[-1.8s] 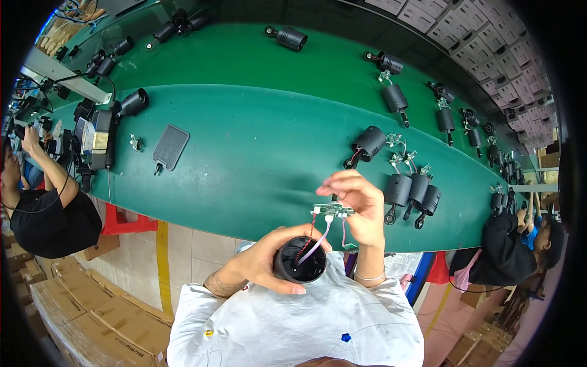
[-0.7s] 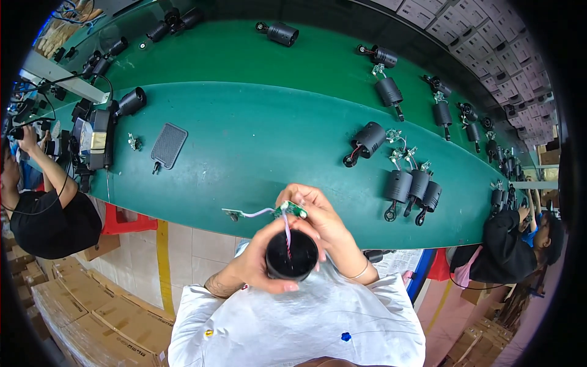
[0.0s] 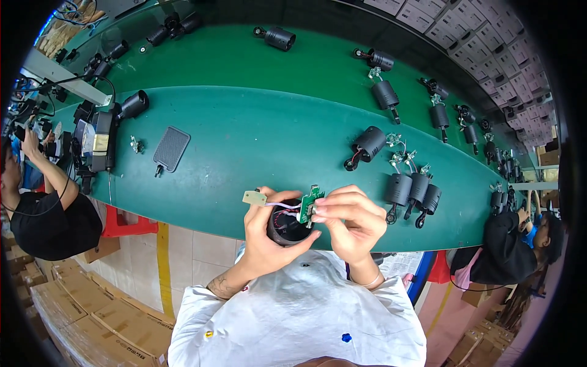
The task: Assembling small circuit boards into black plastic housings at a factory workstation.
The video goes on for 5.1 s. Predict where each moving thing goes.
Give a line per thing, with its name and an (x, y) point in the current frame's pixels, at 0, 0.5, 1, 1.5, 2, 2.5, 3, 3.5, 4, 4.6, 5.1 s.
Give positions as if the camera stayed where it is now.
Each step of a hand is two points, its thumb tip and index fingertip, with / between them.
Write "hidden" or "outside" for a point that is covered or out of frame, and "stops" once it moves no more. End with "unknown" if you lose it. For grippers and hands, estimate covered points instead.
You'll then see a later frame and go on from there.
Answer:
black cylindrical plastic housing: (289, 223) (285, 230) (288, 234) (289, 221) (290, 222) (289, 221) (299, 218) (313, 237) (323, 232) (327, 235) (331, 235)
green circuit board with wires: (310, 206) (288, 224) (284, 225) (282, 220) (279, 217) (277, 214) (285, 215) (286, 226) (302, 228) (298, 223) (299, 221)
left hand: (311, 232)/(298, 193) (307, 218)/(284, 197) (300, 209)/(279, 202) (295, 208)/(280, 190) (290, 212)/(265, 192) (293, 212)/(260, 183) (303, 209)/(271, 176) (309, 218)/(280, 207) (302, 215)/(282, 213) (302, 214)/(286, 216) (310, 234)/(295, 207)
right hand: (316, 216)/(316, 213) (300, 233)/(292, 236) (291, 235)/(286, 236) (290, 222)/(290, 218) (280, 229)/(278, 198) (279, 225)/(280, 194) (299, 218)/(308, 201) (289, 236)/(296, 227) (288, 235)/(294, 229) (293, 233)/(307, 209) (293, 233)/(297, 187)

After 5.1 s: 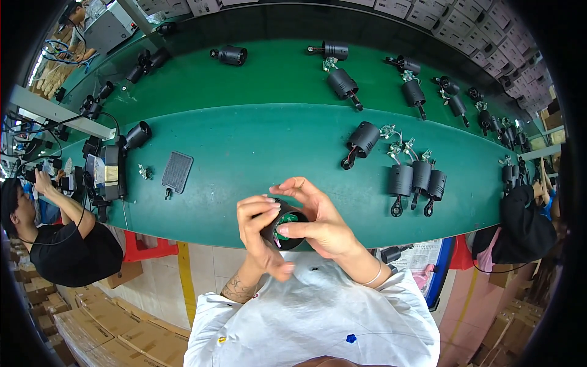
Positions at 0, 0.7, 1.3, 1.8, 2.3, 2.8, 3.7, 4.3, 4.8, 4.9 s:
black cylindrical plastic housing: (284, 227) (278, 227) (262, 227) (255, 215) (269, 103) (216, 55) stops
green circuit board with wires: (287, 224) (284, 222) (273, 227) (270, 218) hidden hidden hidden hidden hidden hidden
black cylindrical plastic housing: (342, 83) (342, 83) (342, 83) (342, 83) (342, 83) (306, 99) (275, 262) (272, 262) (274, 243) (289, 246)
green circuit board with wires: (329, 64) (329, 64) (329, 64) (329, 64) (329, 64) (299, 78) (286, 217) (274, 223) (250, 202) (245, 211)
left hand: (298, 236)/(279, 210) (289, 231)/(290, 201) (280, 233)/(286, 206) (270, 223)/(276, 188) (227, 215)/(226, 177) (253, 188)/(247, 164) (290, 285)/(315, 245) (298, 292)/(306, 246) (304, 277)/(303, 216) (312, 282)/(315, 220)
right hand: (282, 236)/(281, 191) (277, 228)/(275, 185) (278, 222)/(278, 182) (275, 207)/(271, 181) (292, 118)/(282, 121) (317, 123)/(311, 117) (328, 199)/(319, 197) (320, 216)/(322, 214) (317, 205)/(324, 201) (312, 211)/(321, 209)

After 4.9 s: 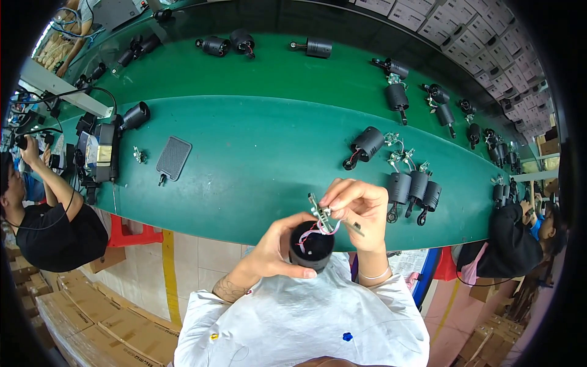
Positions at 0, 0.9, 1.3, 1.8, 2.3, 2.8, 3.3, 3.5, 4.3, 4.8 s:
black cylindrical plastic housing: (311, 246) (290, 244) (280, 233) (279, 240) (279, 239) (276, 236) (277, 238) (277, 241) (271, 228) (273, 227)
green circuit board with wires: (320, 214) (292, 230) (278, 228) (267, 235) (269, 235) (267, 232) (271, 233) (272, 237) (270, 226) (270, 223)
left hand: (313, 281)/(319, 220) (303, 281)/(313, 222) (310, 264)/(307, 222) (312, 253)/(306, 224) (306, 253)/(303, 225) (304, 255)/(299, 224) (301, 258)/(298, 226) (297, 257)/(296, 228) (299, 245)/(273, 169) (301, 244)/(274, 169)
right hand: (325, 212)/(334, 210) (312, 236)/(311, 240) (308, 242)/(304, 245) (303, 249)/(289, 251) (308, 244)/(294, 247) (296, 241)/(285, 242) (295, 246)/(283, 249) (297, 247)/(285, 249) (277, 248)/(270, 218) (275, 241)/(271, 209)

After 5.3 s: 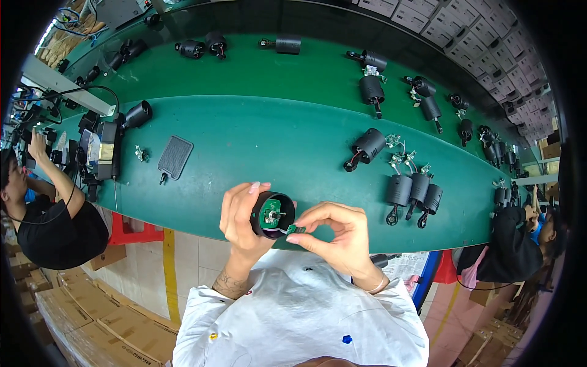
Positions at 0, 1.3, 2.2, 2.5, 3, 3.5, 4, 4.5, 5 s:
black cylindrical plastic housing: (273, 215) (281, 227) (280, 226) (282, 226) (285, 229) (283, 225) (287, 224) (286, 227) (270, 104)
green circuit board with wires: (271, 214) hidden (277, 223) (282, 224) (283, 223) (284, 222) (286, 220) (284, 227) hidden
left hand: (289, 203)/(258, 182) (296, 218)/(280, 205) (301, 222)/(281, 200) (295, 220)/(281, 203) (298, 224)/(283, 208) (299, 217)/(283, 205) (300, 220)/(289, 202) (300, 241)/(298, 205) (295, 345)/(403, 314)
right hand: (292, 242)/(298, 226) (278, 240)/(275, 231) (279, 235)/(271, 225) (276, 238)/(273, 228) (277, 238)/(276, 233) (272, 236)/(287, 209) (276, 234)/(292, 197) (292, 218)/(293, 188) (314, 105)/(296, 113)

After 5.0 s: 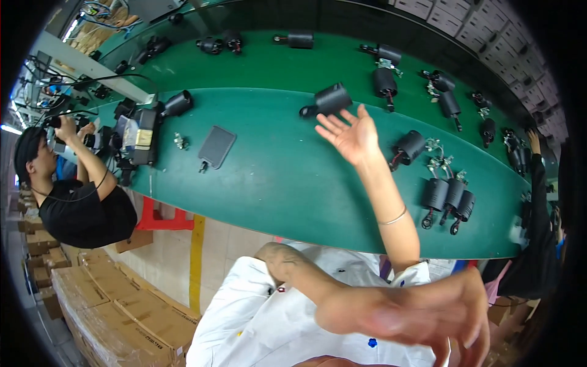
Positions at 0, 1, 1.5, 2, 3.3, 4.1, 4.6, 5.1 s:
black cylindrical plastic housing: (332, 99) (239, 32) stops
black cylindrical plastic housing: (384, 83) (380, 85) (375, 90) (382, 97) (387, 105) (343, 190) (355, 250) (346, 242)
green circuit board with wires: (386, 64) (378, 68) (361, 78) (365, 83) (369, 99) (337, 131) (394, 197) (394, 195)
left hand: (354, 328)/(447, 301) (333, 297)/(435, 335) outside/(444, 305) (406, 365)/(434, 315) (402, 357)/(423, 336) (342, 211)/(320, 163) (350, 279)/(361, 231) (348, 273)/(351, 227)
right hand: (359, 104)/(341, 111) (386, 107)/(382, 103) (390, 114)/(386, 108) (394, 128)/(390, 122) (398, 141)/(394, 134) (344, 232)/(342, 228) (374, 189)/(367, 185) (377, 194)/(387, 198)

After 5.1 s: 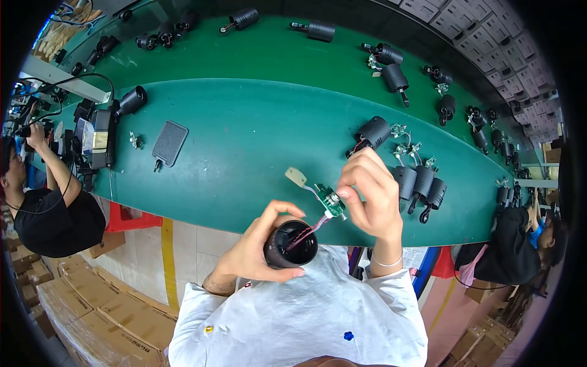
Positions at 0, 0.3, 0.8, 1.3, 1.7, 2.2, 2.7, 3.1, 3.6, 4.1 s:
black cylindrical plastic housing: (291, 245) (295, 248) (270, 246) (266, 244) (293, 232) (292, 226) (304, 225) (292, 225) (280, 222) (281, 218)
green circuit board with wires: (331, 201) (318, 218) (306, 191) (326, 204) (322, 202) (304, 216) (306, 219) (308, 212) (283, 219) (283, 214)
left hand: (303, 272)/(303, 222) (300, 266)/(303, 228) (277, 281)/(285, 213) (231, 251)/(292, 201) (311, 253)/(293, 194) (318, 234)/(299, 194) (323, 243)/(319, 190) (321, 229)/(283, 188) (312, 216)/(264, 188) (298, 203)/(271, 195)
right hand: (328, 188)/(340, 191) (321, 195)/(337, 201) (301, 189)/(297, 178) (324, 210)/(340, 199) (312, 221)/(331, 212) (298, 230)/(308, 225) (300, 236)/(313, 229) (302, 225)/(314, 219) (291, 231)/(287, 229) (295, 223)/(288, 224)

